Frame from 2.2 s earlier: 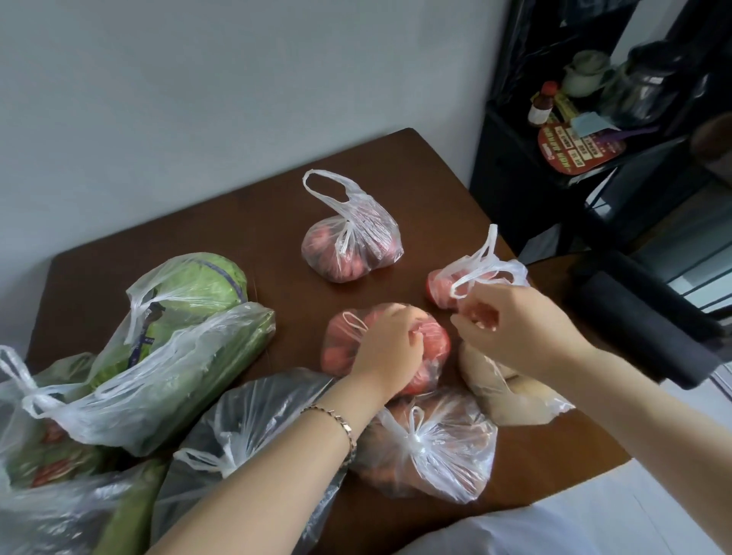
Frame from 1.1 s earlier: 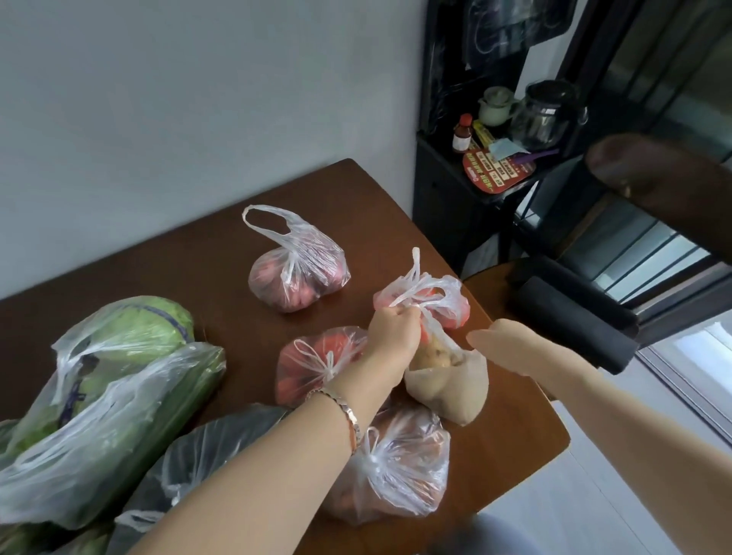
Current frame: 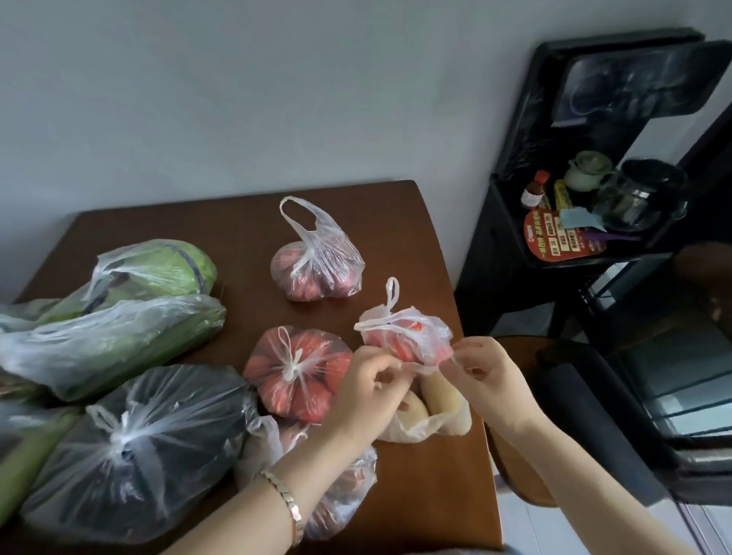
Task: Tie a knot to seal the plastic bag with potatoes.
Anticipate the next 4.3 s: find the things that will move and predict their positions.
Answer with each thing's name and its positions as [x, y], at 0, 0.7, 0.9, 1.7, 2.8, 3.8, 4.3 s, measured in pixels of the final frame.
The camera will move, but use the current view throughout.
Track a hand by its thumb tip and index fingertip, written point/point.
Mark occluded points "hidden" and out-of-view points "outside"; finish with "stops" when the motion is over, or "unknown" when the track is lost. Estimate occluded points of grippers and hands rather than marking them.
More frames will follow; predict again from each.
plastic bag of potatoes: [428, 410] [421, 433] [417, 439] [426, 431] [417, 415] [411, 419] [416, 426]
left hand: [413, 369]/[413, 380] [413, 394]/[412, 387] [420, 404]/[393, 398] [425, 394]/[426, 398] [357, 391]/[358, 402] [419, 371]/[422, 370] [429, 374]/[428, 367]
right hand: [439, 358]/[441, 365] [421, 382]/[413, 380] [420, 397]/[408, 398] [429, 376]/[419, 388] [473, 426]/[474, 434] [416, 386]/[413, 400] [410, 401]/[405, 415]

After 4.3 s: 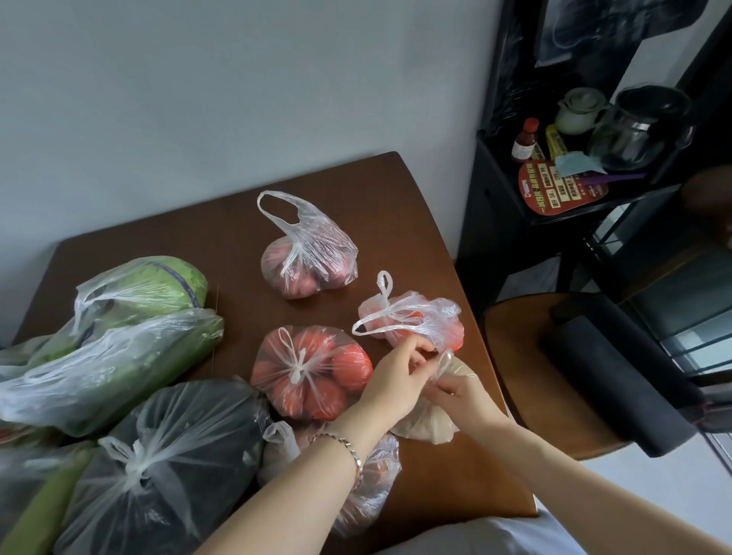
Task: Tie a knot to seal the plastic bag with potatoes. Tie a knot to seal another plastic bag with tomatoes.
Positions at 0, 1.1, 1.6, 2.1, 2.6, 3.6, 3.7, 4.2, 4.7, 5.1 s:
small plastic bag of tomatoes: [412, 320] [412, 320] [412, 320] [412, 320] [412, 320] [412, 320] [405, 321] [421, 326] [423, 343] [422, 347]
left hand: [439, 356]/[437, 349] [427, 373]/[420, 374] [422, 380]/[420, 384] [424, 381]/[422, 383] [423, 381]/[427, 382] [385, 349]/[380, 345] [371, 330]/[357, 303] [361, 285]/[376, 309] [418, 311]/[425, 307] [423, 327]/[419, 326]
right hand: [423, 385]/[421, 400] [424, 381]/[437, 352] [423, 381]/[413, 378] [425, 389]/[415, 385] [434, 399]/[430, 397] [423, 365]/[424, 350] [420, 353]/[419, 326] [455, 270]/[428, 280] [438, 292]/[422, 286] [416, 327]/[411, 349]

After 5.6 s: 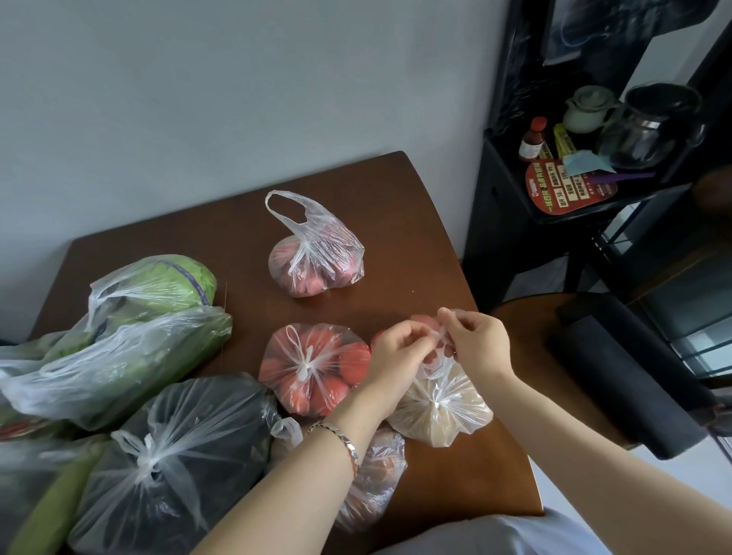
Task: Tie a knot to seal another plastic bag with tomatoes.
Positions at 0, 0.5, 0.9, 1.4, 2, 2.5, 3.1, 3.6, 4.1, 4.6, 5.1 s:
left hand: [438, 335]/[441, 342] [411, 337]/[417, 335] [416, 334]/[411, 337] [334, 317]/[326, 318] [397, 310]/[407, 323] [398, 303]/[435, 337] [408, 304]/[430, 330] [406, 343]/[417, 336] [403, 336]/[417, 325] [428, 335]/[414, 351] [419, 329]/[412, 344]
right hand: [441, 309]/[442, 335] [428, 356]/[416, 343] [427, 343]/[422, 356] [487, 335]/[488, 344] [436, 284]/[416, 304] [431, 336]/[421, 340] [414, 349]/[416, 360] [417, 335]/[424, 358] [435, 325]/[428, 334] [429, 314]/[426, 331] [413, 335]/[411, 317]

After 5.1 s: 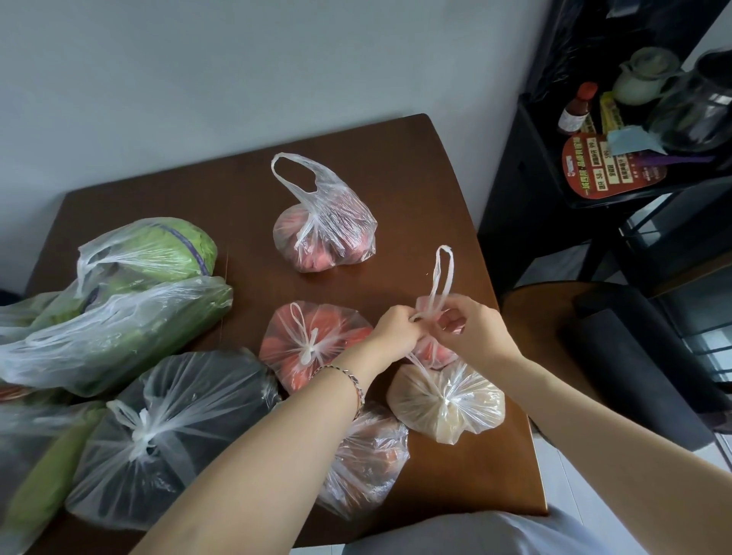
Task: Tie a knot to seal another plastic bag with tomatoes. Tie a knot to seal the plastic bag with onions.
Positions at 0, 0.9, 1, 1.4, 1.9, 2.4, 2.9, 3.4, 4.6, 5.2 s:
small plastic bag of tomatoes: [436, 334] [428, 336] [431, 336] [437, 340] [433, 339] [431, 350] [426, 355] [356, 322] stops
plastic bag of red onions: [325, 231] [325, 231] [325, 231] [325, 231] [325, 231] [325, 231] [325, 231] [302, 232] [316, 242] [321, 273]
left hand: [434, 319]/[426, 336] [422, 326]/[423, 332] [421, 325]/[423, 334] [420, 324]/[429, 333] [430, 327]/[429, 330] [404, 322]/[404, 328] [387, 324]/[388, 326] [270, 276]/[286, 279] [232, 219]/[242, 244] [220, 243]/[217, 250]
right hand: [428, 327]/[427, 306] [434, 322]/[431, 317] [435, 324]/[431, 321] [424, 327]/[435, 320] [437, 329]/[431, 328] [456, 353]/[473, 376] [452, 338]/[451, 350] [307, 230]/[309, 219] [362, 211]/[363, 238] [374, 261]/[389, 286]

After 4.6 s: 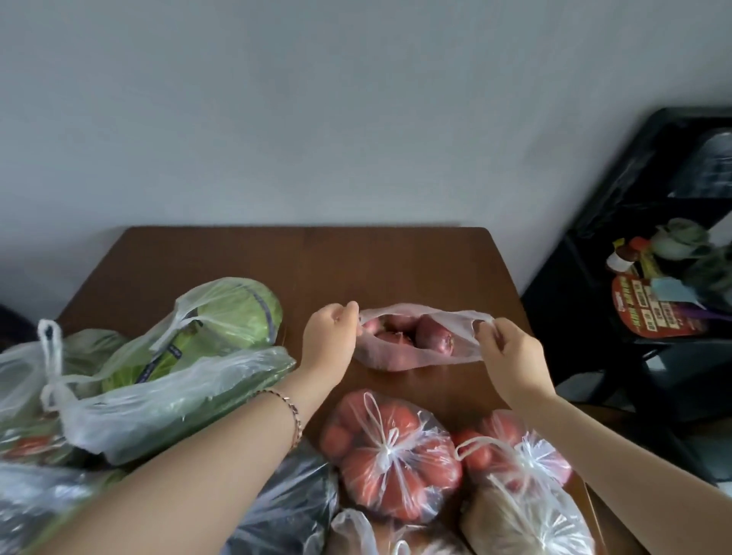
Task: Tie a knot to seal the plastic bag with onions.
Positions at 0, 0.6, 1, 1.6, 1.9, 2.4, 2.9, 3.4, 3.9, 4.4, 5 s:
plastic bag of red onions: [412, 338] [416, 372] [412, 370] [418, 371] [421, 367] [424, 373] [413, 365] [413, 367] [411, 363] [413, 363] [420, 368]
left hand: [349, 304]/[356, 332] [330, 325]/[327, 332] [372, 323]/[371, 317] [365, 341]/[340, 312] [361, 327]/[365, 336] [405, 349]/[415, 338] [413, 385]/[398, 362] [413, 384]/[410, 389] [425, 361]/[413, 351] [426, 371]/[427, 368] [424, 343]/[426, 345]
right hand: [482, 324]/[483, 350] [496, 377]/[513, 408] [486, 379]/[506, 409] [478, 384]/[497, 412] [505, 349]/[497, 366] [466, 341]/[454, 335] [413, 383]/[404, 375] [439, 363]/[429, 367] [434, 355]/[426, 359] [438, 355]/[432, 361] [427, 368]/[422, 348]

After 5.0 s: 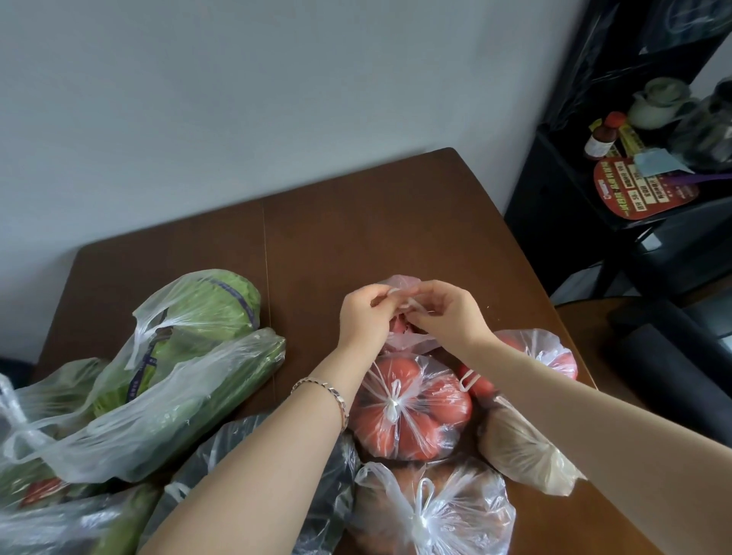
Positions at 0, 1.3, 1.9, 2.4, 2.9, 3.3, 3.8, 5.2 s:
left hand: [401, 288]/[404, 290] [381, 269]/[387, 279] [372, 266]/[393, 296] [377, 265]/[395, 271] [392, 289]/[397, 288] [400, 295]/[400, 299] [395, 294]/[396, 303] [386, 299]/[389, 304]
right hand: [410, 313]/[399, 294] [422, 265]/[414, 274] [407, 298]/[398, 298] [396, 297]/[400, 315] [396, 292]/[393, 307] [401, 289]/[398, 291] [399, 297]/[388, 290] [401, 311]/[412, 316]

